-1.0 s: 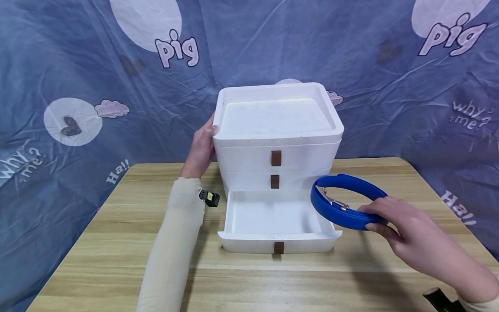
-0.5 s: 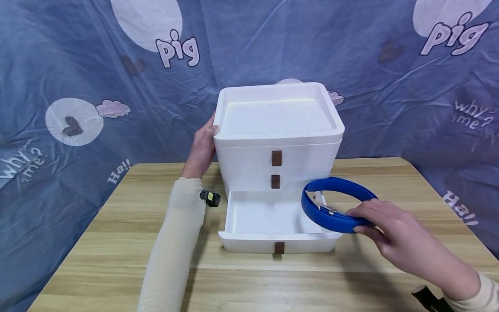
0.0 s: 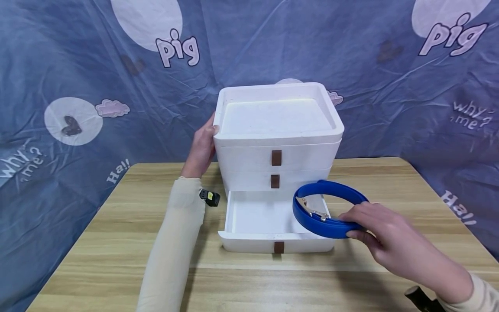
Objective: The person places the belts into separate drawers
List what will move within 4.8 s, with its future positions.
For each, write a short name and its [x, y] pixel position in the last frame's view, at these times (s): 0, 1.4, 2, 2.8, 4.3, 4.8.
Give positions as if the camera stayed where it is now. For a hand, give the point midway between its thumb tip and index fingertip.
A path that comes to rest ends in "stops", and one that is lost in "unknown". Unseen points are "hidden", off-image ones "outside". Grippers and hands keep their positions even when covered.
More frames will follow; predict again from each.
coiled blue belt: [331, 209] [300, 216] [290, 212] [285, 210] stops
right hand: [351, 230] [319, 233] [307, 227] [299, 223] [297, 233] [297, 233]

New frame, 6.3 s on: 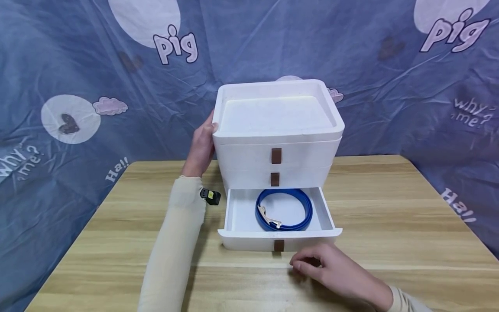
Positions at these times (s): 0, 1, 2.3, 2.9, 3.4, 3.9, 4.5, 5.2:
right hand: [298, 270] [290, 269] [284, 257] [285, 256] [284, 253] [285, 251] [284, 248] [284, 244]

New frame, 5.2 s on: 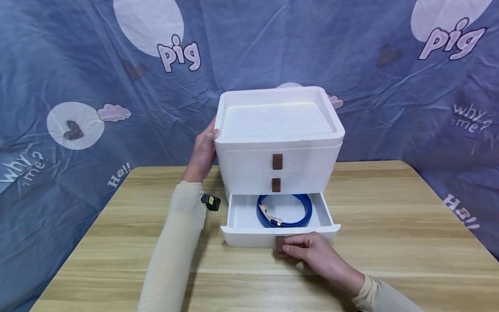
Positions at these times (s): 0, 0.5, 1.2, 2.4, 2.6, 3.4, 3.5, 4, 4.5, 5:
right hand: [285, 249] [285, 248] [284, 247] [284, 239] [285, 239] [284, 237] [284, 237] [284, 235] stops

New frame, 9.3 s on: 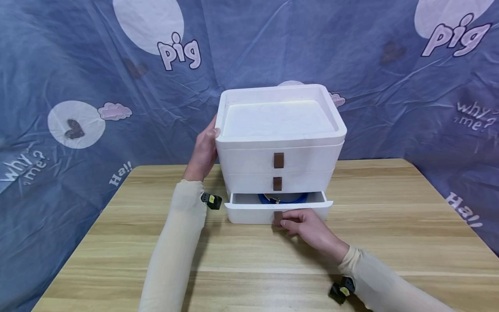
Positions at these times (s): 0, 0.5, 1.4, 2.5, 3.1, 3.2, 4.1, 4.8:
right hand: [285, 223] [285, 222] [285, 221] [284, 218] [284, 214] stops

